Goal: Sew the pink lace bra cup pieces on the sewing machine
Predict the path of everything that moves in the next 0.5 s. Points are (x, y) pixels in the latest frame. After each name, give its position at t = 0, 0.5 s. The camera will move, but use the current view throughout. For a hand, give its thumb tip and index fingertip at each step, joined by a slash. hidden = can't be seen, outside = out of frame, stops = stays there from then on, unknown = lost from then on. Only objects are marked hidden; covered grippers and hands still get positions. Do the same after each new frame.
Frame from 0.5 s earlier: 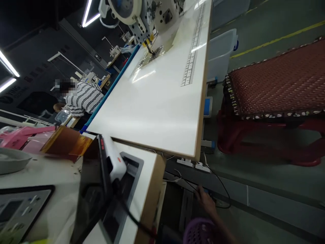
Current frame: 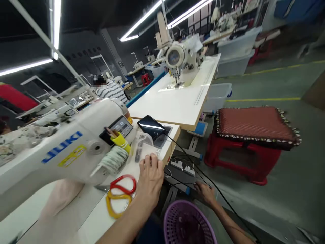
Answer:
black charging cable: (203, 185) (215, 191)
left hand: (153, 172)/(158, 163) (160, 178)/(156, 167)
right hand: (194, 184)/(195, 181) (202, 174)/(203, 169)

